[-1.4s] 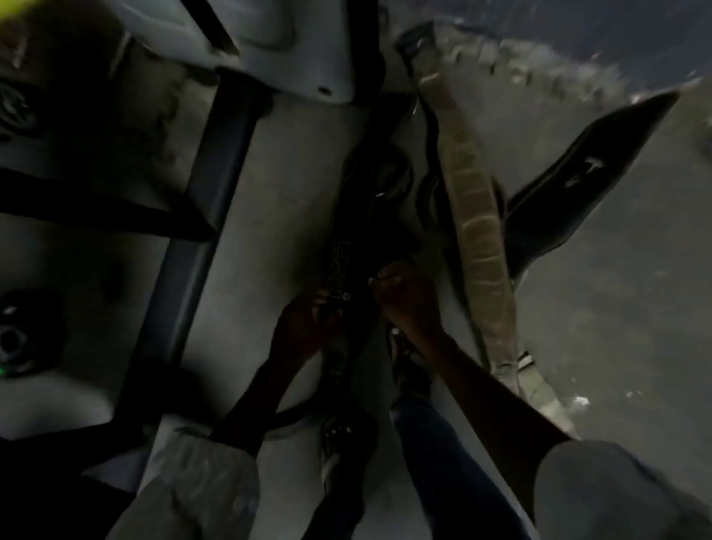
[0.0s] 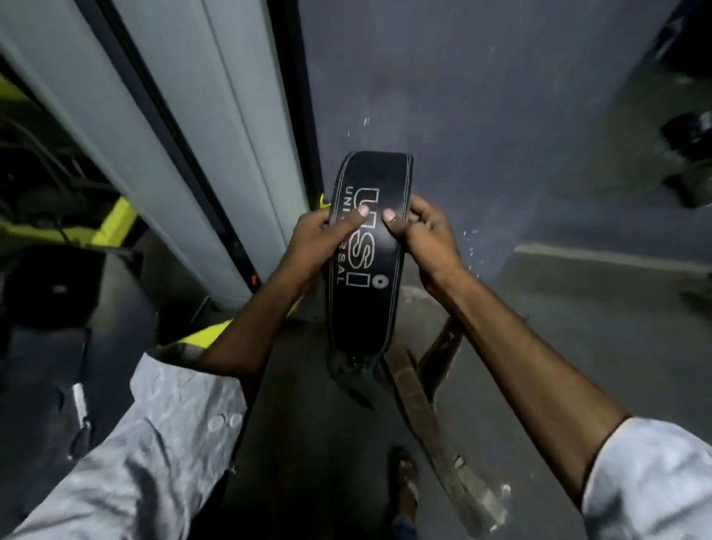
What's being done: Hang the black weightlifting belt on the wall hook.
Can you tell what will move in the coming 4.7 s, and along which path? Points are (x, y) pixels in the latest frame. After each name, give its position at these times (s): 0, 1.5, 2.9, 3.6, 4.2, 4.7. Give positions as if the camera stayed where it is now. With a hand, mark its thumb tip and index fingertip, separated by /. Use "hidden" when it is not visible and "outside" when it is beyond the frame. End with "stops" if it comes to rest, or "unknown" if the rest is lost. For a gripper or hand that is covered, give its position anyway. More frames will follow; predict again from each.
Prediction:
black USI weightlifting belt: (367, 239) hidden hidden hidden hidden outside

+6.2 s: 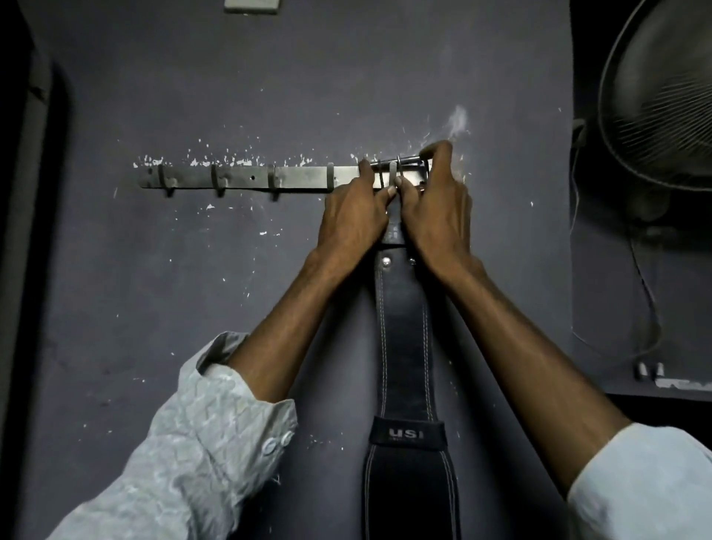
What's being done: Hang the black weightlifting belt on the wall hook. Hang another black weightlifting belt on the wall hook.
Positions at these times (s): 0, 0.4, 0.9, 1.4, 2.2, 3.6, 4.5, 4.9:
black USI weightlifting belt: (409, 495) outside hidden hidden hidden hidden hidden hidden
left hand: (385, 178)/(359, 152) (378, 217)/(365, 176) outside/(258, 485) outside unknown
right hand: (401, 173)/(424, 159) (398, 215)/(424, 190) (309, 494)/(337, 451) outside unknown

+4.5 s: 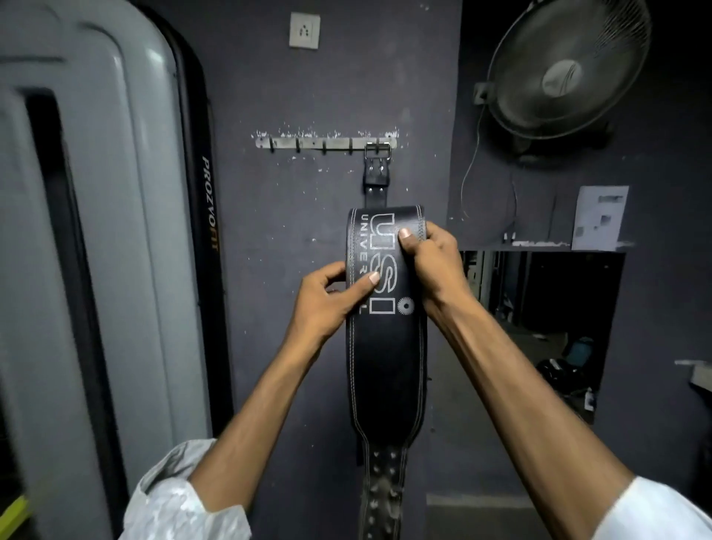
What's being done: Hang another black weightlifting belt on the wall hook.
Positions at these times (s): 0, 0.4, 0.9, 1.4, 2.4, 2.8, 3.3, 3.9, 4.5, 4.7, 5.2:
black USI weightlifting belt: (387, 267) (367, 204) (340, 162) (331, 200) (360, 370) (321, 433) (379, 452) (392, 414) (351, 344) (344, 326) (348, 290)
left hand: (374, 278)/(370, 269) (357, 365)/(355, 351) (321, 89)/(334, 128) (322, 118)/(313, 136) (353, 151)/(348, 149) (338, 139)/(345, 176) (388, 212)/(385, 205) (372, 150)/(371, 174) (352, 193)/(348, 197) (347, 185)/(340, 191) (347, 167)/(333, 159)
right hand: (402, 237)/(393, 232) (391, 167)/(380, 165) (370, 126)/(357, 129) (344, 381)/(341, 348) (368, 114)/(361, 181) (356, 184)/(358, 197) (405, 143)/(401, 189) (392, 214)/(397, 240) (372, 187)/(364, 198) (357, 182)/(361, 194) (359, 167)/(364, 164)

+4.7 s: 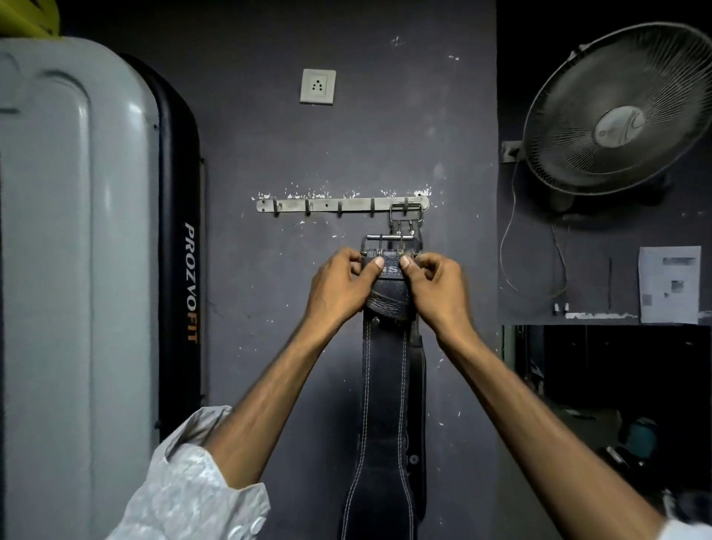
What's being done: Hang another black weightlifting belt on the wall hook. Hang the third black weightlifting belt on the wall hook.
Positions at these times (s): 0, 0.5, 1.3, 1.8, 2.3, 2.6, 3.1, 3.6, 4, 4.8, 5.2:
black USI weightlifting belt: (380, 495) (375, 368) (383, 340) (484, 215) stops
wide black belt with red logo: hidden hidden hidden hidden outside outside outside outside outside outside (485, 471)
left hand: (380, 256)/(368, 265) (372, 230)/(353, 221) (369, 226)/(357, 206) (352, 306)/(344, 303) outside outside outside outside outside outside outside
right hand: (397, 252)/(401, 269) (389, 230)/(396, 226) (381, 223)/(395, 207) (375, 289)/(384, 276) (373, 476)/(378, 468) outside outside outside outside outside (602, 517)/(611, 510)

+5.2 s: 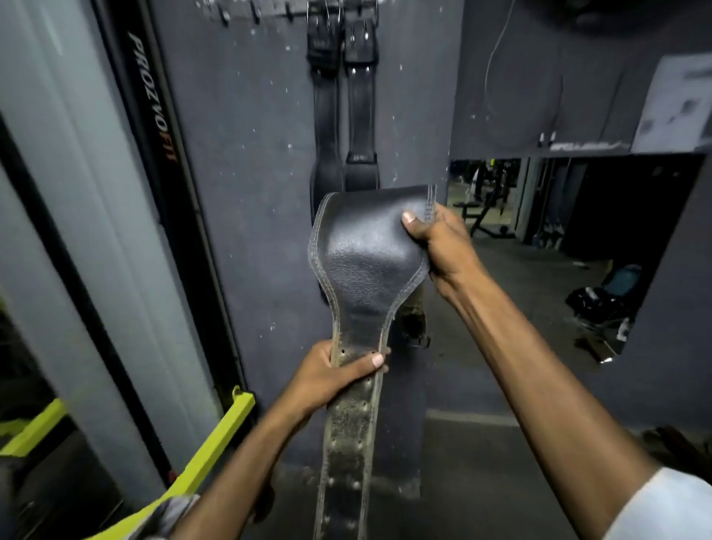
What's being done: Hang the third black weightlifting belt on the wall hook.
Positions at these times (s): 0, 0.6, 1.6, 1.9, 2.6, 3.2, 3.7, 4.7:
wide black belt with red logo: (370, 228) (337, 169) (298, 219) (269, 272) (266, 262) (263, 287) (232, 306) (300, 357)
left hand: (383, 365)/(382, 364) (288, 109)/(305, 127) (167, 101)/(189, 77) (152, 132)/(184, 122) (212, 354)/(220, 324) outside/(143, 7) (119, 35)/(138, 15) (251, 102)/(263, 110)
right hand: (402, 223)/(401, 213) (370, 135)/(360, 162) (254, 23)/(277, 104) (244, 83)/(244, 51) (199, 37)/outside (190, 68)/(181, 12) (198, 282)/(222, 245) outside/(250, 9)

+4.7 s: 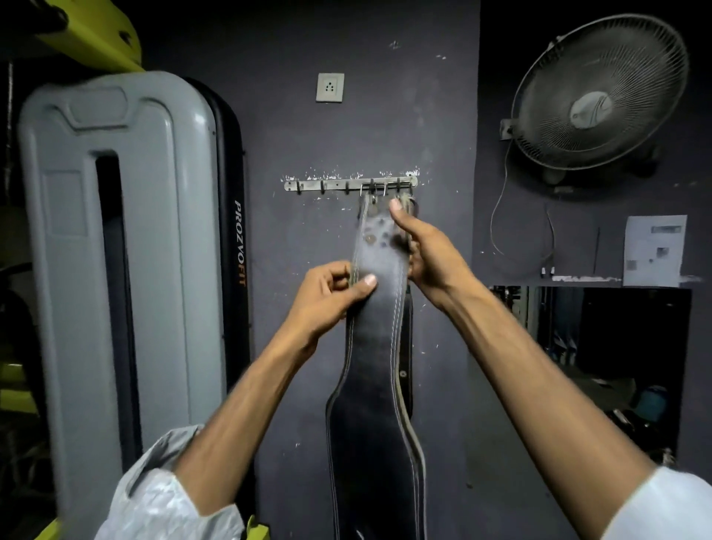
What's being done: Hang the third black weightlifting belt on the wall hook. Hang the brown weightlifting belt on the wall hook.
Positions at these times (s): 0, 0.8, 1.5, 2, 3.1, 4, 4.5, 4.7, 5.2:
wide black belt with red logo: (375, 479) (359, 388) (346, 322) (347, 330) (343, 368) stops
left hand: (372, 283)/(374, 284) (346, 228)/(346, 234) (342, 191)/(336, 182) (342, 200)/(338, 189) (327, 485)/(323, 475) outside outside outside outside
right hand: (385, 208)/(373, 230) (351, 232)/(356, 245) (347, 193)/(358, 188) (348, 205)/(359, 196) (355, 457)/(355, 451) outside outside unknown

